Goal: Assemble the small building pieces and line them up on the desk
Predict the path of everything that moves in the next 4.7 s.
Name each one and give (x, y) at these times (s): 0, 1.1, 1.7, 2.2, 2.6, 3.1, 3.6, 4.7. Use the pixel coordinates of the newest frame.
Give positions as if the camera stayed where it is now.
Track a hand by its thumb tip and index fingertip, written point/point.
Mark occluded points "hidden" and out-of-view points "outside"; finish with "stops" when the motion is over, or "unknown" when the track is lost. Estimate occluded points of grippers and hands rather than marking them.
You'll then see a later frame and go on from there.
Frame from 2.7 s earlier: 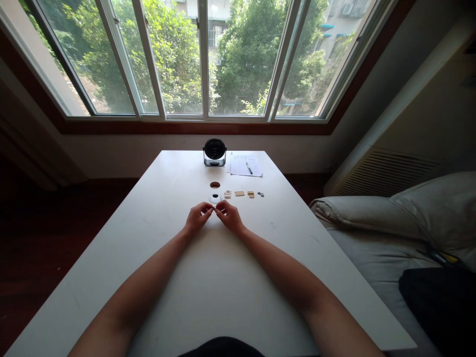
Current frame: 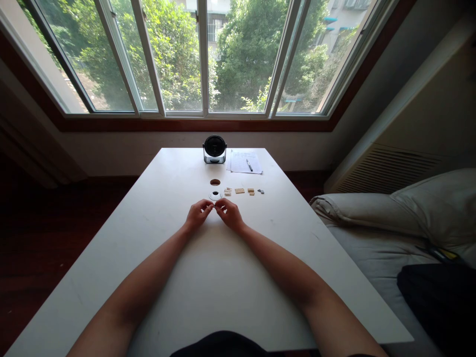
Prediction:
small dark gray building piece: (214, 204) (214, 205) (214, 205) (213, 205) (214, 205) (214, 205) (214, 205) (260, 191)
right hand: (217, 208)/(216, 207) (218, 208)/(216, 207) (217, 206)/(216, 206) (216, 207)/(215, 206) (217, 207)/(216, 207) (216, 207)/(215, 207) (217, 207)/(215, 206) (263, 195)/(261, 195)

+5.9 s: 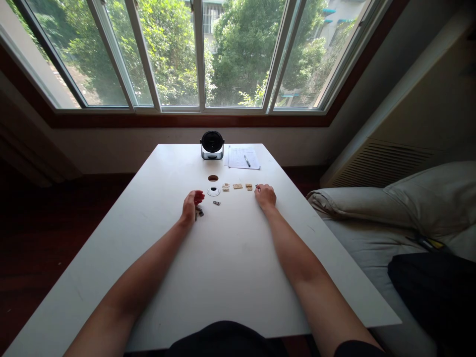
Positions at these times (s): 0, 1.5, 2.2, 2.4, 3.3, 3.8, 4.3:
small dark gray building piece: (201, 212) (201, 212) (208, 215) (209, 215) (211, 213) (215, 200) (215, 199)
left hand: (195, 193)/(202, 193) (202, 199)/(205, 197) (202, 199)/(204, 197) (202, 199)/(204, 197) (204, 200)/(207, 199) (212, 202)/(213, 205) (214, 202)/(213, 205)
right hand: (259, 189)/(258, 188) (213, 214)/(211, 209) (212, 217)/(208, 216) (213, 216)/(210, 216) (214, 217)/(214, 215) (219, 204)/(217, 201) (219, 202)/(216, 201)

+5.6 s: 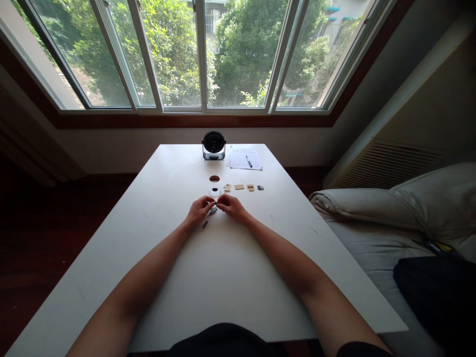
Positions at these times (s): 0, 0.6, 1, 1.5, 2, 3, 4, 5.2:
small dark gray building piece: (216, 202) (215, 203) (214, 202) (216, 204) (261, 188) hidden (261, 191) (261, 191)
thin flat gray building plate: (205, 224) (205, 224) (205, 224) (205, 224) (205, 224) (205, 224) (203, 224) (212, 212)
left hand: (215, 204)/(216, 203) (215, 204)/(215, 203) (216, 206)/(214, 204) (216, 206)/(214, 204) (213, 205)/(213, 206) (207, 202)/(211, 198) (197, 195)/(199, 195) (207, 201)/(209, 201)
right hand: (217, 205)/(218, 204) (217, 205)/(217, 204) (218, 205)/(217, 203) (219, 204)/(219, 204) (263, 188)/(264, 188) (255, 186)/(254, 189) (208, 224)/(205, 220) (224, 205)/(219, 204)

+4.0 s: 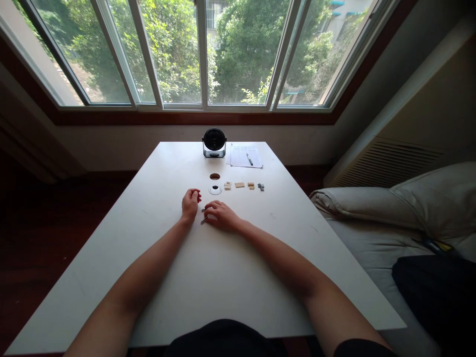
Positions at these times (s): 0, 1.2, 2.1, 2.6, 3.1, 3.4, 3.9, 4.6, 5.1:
thin flat gray building plate: (203, 221) (212, 210) (214, 204) stops
left hand: (197, 193)/(200, 193) (208, 198)/(210, 198) (214, 207)/(216, 207) (213, 202)/(214, 202) stops
right hand: (208, 221)/(205, 218) (224, 203)/(219, 202) (219, 205)/(219, 205) (220, 201)/(219, 202) stops

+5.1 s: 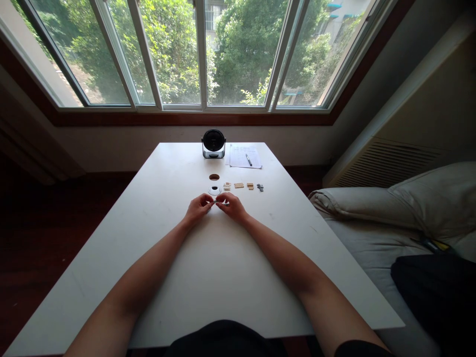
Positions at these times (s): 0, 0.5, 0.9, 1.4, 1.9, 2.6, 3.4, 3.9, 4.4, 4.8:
thin flat gray building plate: (214, 201) (216, 202) (264, 183) (275, 185) (269, 186) stops
long gray studded brick: hidden hidden (225, 206) (225, 206) (225, 206) (225, 206) (215, 204) stops
right hand: (218, 203)/(217, 201) (219, 203)/(218, 202) (266, 185)/(267, 185) (279, 190)/(276, 187) (275, 188)/(270, 185) (263, 186)/(261, 181) (218, 206)/(218, 205) stops

